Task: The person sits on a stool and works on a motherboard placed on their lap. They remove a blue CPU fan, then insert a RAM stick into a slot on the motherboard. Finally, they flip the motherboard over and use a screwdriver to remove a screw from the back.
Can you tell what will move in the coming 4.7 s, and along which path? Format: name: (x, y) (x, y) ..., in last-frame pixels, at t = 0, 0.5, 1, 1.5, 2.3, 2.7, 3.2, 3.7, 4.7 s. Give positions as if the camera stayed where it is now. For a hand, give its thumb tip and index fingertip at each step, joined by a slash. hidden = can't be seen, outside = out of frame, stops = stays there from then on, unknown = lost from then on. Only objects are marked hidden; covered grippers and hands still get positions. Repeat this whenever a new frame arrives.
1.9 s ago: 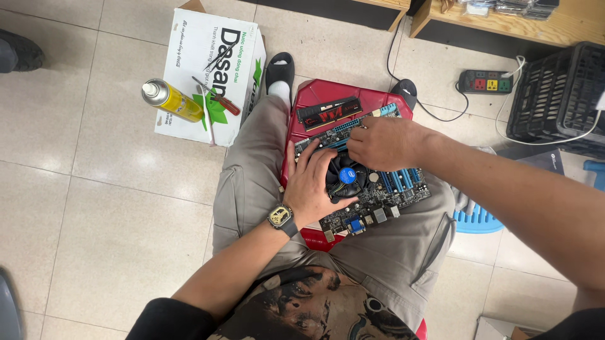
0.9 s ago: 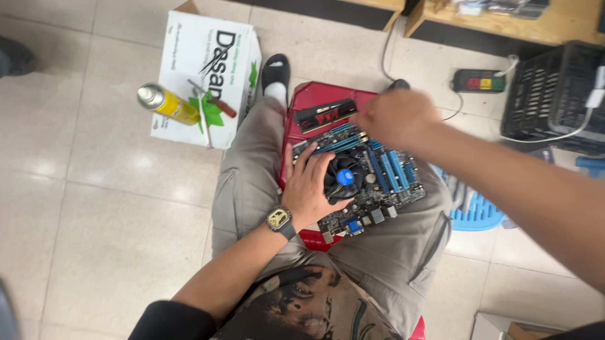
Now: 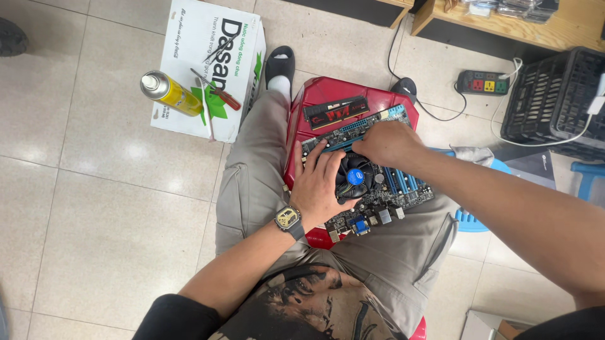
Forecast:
black and blue motherboard: (369, 173) (369, 174) (364, 173) (366, 173) (365, 202) (373, 215) (379, 230) (362, 248) (357, 258)
black CPU fan with blue center: (354, 177) (353, 178) (353, 173) (353, 178) (337, 206) (349, 216) (347, 236) (337, 255) (339, 267)
black foam sheet: hidden hidden hidden hidden hidden hidden hidden (374, 217) (370, 194)
left hand: (355, 196)/(344, 153) (354, 197)/(343, 154) (358, 198)/(342, 151) (356, 208)/(354, 151) (337, 222)/(353, 174) (350, 234)/(369, 186) (369, 247)/(357, 201) (338, 241)/(329, 234) (339, 255)/(333, 255)
right hand: (349, 143)/(376, 161) (353, 139)/(374, 161) (386, 149)/(389, 146) (398, 169)/(420, 155) (436, 190)/(398, 182) (416, 184)/(388, 182) (413, 209)/(370, 184) (429, 256)/(358, 213) (420, 182)/(424, 170)

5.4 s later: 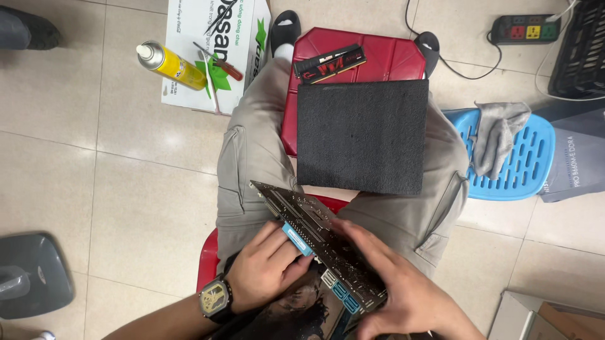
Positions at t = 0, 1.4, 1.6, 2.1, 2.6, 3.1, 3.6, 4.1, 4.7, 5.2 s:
black and blue motherboard: (323, 246) (338, 210) (363, 163) (368, 159) (370, 163) (372, 169) (371, 173) (376, 180) (379, 182) (378, 186)
black CPU fan with blue center: hidden (303, 189) (329, 163) (340, 146) (342, 151) (342, 153) (339, 147) (345, 153) (349, 154) (347, 159)
left hand: (312, 253)/(306, 246) (321, 217)/(302, 220) (344, 177)/(326, 172) (353, 168)/(353, 146) (363, 173)/(358, 162) (363, 175)/(357, 159) (360, 173)/(360, 155) (367, 179)/(369, 171) (372, 182)/(378, 174) (371, 182)/(375, 176)
right hand: outside/(344, 226) (360, 317)/(361, 212) (343, 249)/(390, 176) (353, 233)/(411, 176) (353, 238)/(403, 181) (357, 243)/(403, 186) (363, 248)/(414, 192) (379, 292)/(406, 191) (404, 185)/(399, 179) (405, 191)/(400, 184)

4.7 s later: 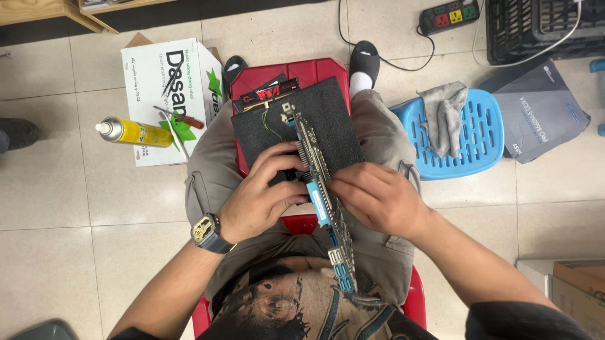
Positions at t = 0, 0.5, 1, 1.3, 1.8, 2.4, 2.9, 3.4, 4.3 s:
black and blue motherboard: (321, 194) (320, 197) (324, 195) (309, 186) (348, 190) (355, 205) (355, 205) (355, 205) (322, 214)
black tweezers: (172, 80) (172, 80) (172, 80) (172, 80) hidden hidden (298, 178) (297, 177) (342, 190)
left hand: (307, 197)/(311, 188) (306, 197)/(309, 191) (287, 197)/(292, 188) (165, 110)/(170, 110) (182, 104)/(167, 85) (187, 86)/(186, 83) (281, 172)/(281, 159) (209, 160)/(250, 141) (304, 215)/(277, 150)
right hand: (335, 192)/(329, 188) (331, 198)/(332, 192) (311, 221)/(321, 149) (305, 210)/(306, 153) (361, 224)/(363, 191) (343, 194)/(337, 180) (282, 151)/(282, 145) (279, 153)/(273, 145) (344, 192)/(339, 189)

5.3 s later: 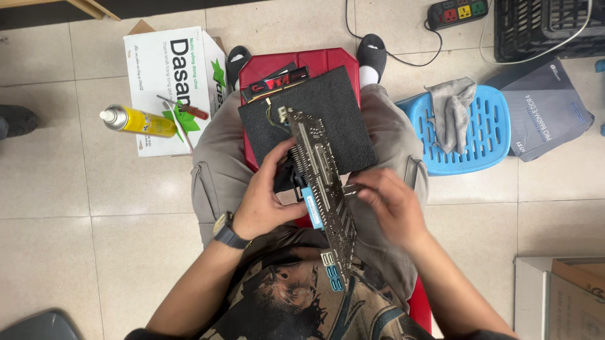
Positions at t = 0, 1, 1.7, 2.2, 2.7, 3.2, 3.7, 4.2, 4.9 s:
black and blue motherboard: (324, 196) (304, 185) (304, 185) (311, 197) (314, 195) (336, 196) (325, 193) (323, 197) (320, 196)
black CPU fan with blue center: (293, 175) hidden hidden (270, 176) (269, 180) (295, 175) (284, 174) (280, 173) (276, 171)
black tweezers: (354, 190) (300, 169) (300, 168) (302, 184) (340, 183) (328, 189) (318, 191) (300, 169) (334, 124)
left hand: (317, 206)/(290, 139) (282, 168)/(269, 122) (286, 180)/(274, 121) (291, 197)/(276, 131) (290, 199)/(270, 136) (310, 203)/(289, 142) (305, 200)/(284, 137) (299, 197)/(281, 134) (290, 198)/(271, 132)
right hand: (357, 191)/(353, 180) (305, 171)/(301, 158) (304, 164)/(302, 156) (307, 178)/(305, 175) (354, 183)/(344, 174) (334, 198)/(335, 197) (322, 194)/(321, 184) (304, 181)/(302, 180) (335, 124)/(338, 116)

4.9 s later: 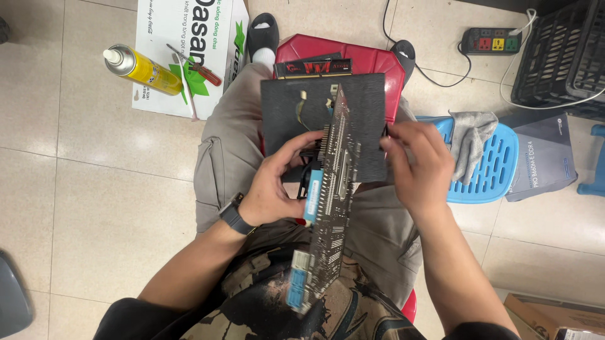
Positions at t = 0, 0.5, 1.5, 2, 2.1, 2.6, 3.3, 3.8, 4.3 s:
black and blue motherboard: (331, 198) (319, 194) (319, 188) (323, 191) (323, 186) (345, 169) (337, 146) (333, 167) (312, 154)
black CPU fan with blue center: (308, 170) (289, 168) hidden hidden hidden (325, 167) (303, 141) (308, 161) (299, 135)
black tweezers: (386, 138) (360, 124) (360, 124) (360, 124) (360, 124) (360, 124) hidden hidden hidden
left hand: (324, 205)/(318, 130) (310, 202)/(283, 122) (316, 165)/(315, 172) (314, 162)/(311, 169) (317, 154)/(314, 164) (336, 182)/(341, 143) (338, 171)/(327, 176) (328, 170)/(328, 160) (325, 157)/(317, 103)
right hand: (384, 136)/(390, 129) (372, 157)/(359, 146) (329, 249)/(337, 217) (388, 208)/(347, 196) (351, 182)/(342, 172) (392, 165)/(352, 151) (353, 199)/(362, 147) (352, 191)/(339, 142) (348, 116)/(352, 107)

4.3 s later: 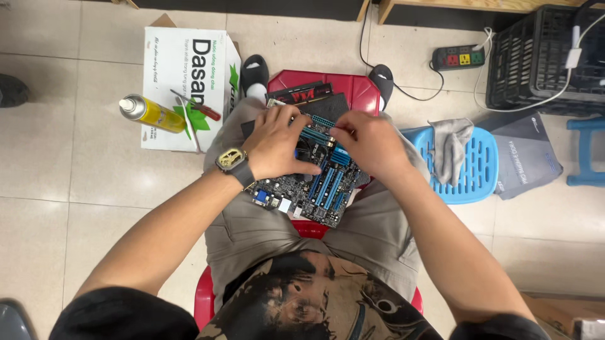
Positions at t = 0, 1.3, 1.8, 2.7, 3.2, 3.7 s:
black and blue motherboard: (307, 170) (305, 164) (306, 164) (306, 164) (292, 167) (303, 160)
black CPU fan with blue center: (293, 153) (287, 147) (184, 90) (203, 68) (166, 68) (166, 68)
left hand: (319, 170)/(307, 125) (312, 161)/(302, 127) (203, 76)/(179, 73) (220, 77)/(200, 58) (236, 129)/(229, 120) (262, 172)/(238, 157)
right hand: (334, 133)/(337, 125) (303, 132)/(320, 145) (364, 147)/(371, 149) (390, 184)/(395, 187) (358, 146)/(361, 143) (346, 140)/(366, 118)

